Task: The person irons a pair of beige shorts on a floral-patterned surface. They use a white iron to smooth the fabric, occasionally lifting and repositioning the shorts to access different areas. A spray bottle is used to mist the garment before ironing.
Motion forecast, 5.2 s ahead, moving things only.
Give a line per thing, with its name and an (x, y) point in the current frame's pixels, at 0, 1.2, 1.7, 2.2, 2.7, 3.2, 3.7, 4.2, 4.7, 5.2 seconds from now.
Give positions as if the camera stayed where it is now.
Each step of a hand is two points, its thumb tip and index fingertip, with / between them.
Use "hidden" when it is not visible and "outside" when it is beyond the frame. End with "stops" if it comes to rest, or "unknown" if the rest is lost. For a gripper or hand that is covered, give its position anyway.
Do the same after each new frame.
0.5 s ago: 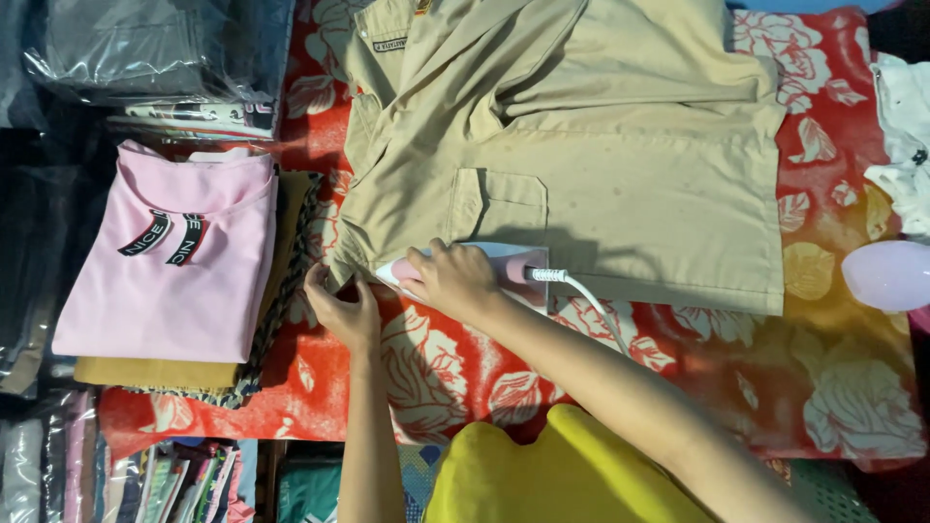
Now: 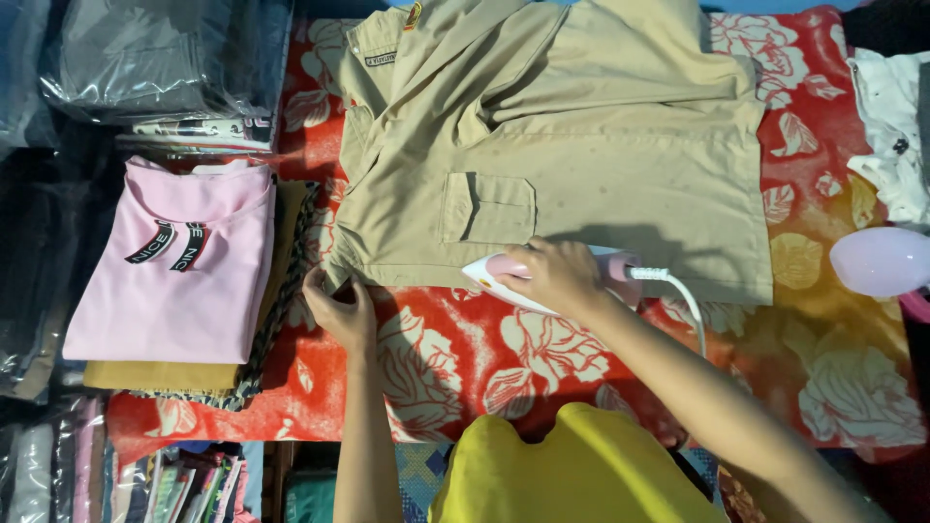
white and pink iron: (557, 278) (706, 303) (693, 290) (623, 286) (494, 275) (452, 274) (585, 282) (733, 295) (681, 290) (566, 282)
right hand: (500, 279)/(507, 253) (662, 287)/(694, 291) (652, 269)/(685, 277) (574, 270)/(604, 274) (432, 271)/(465, 262) (383, 277)/(417, 263) (525, 275)/(560, 268) (683, 266)/(729, 273) (627, 282)/(667, 280) (509, 277)/(544, 271)

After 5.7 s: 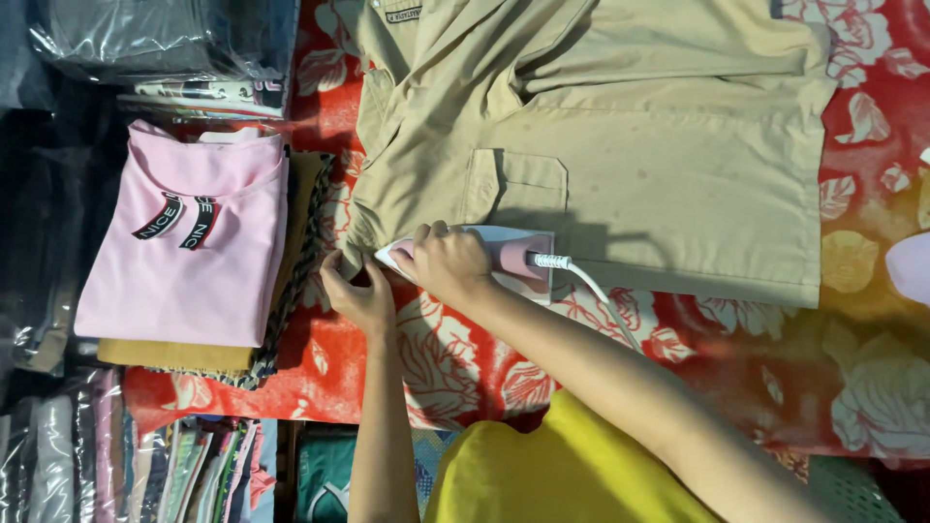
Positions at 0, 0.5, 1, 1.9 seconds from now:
white and pink iron: (468, 260) (528, 267) (708, 280) (783, 221)
left hand: (364, 257)/(340, 252) (367, 259)/(341, 251) (486, 265)/(442, 235) (628, 276)/(558, 227)
right hand: (394, 257)/(428, 247) (459, 267)/(493, 255) (650, 261)/(691, 259) (731, 209)/(744, 183)

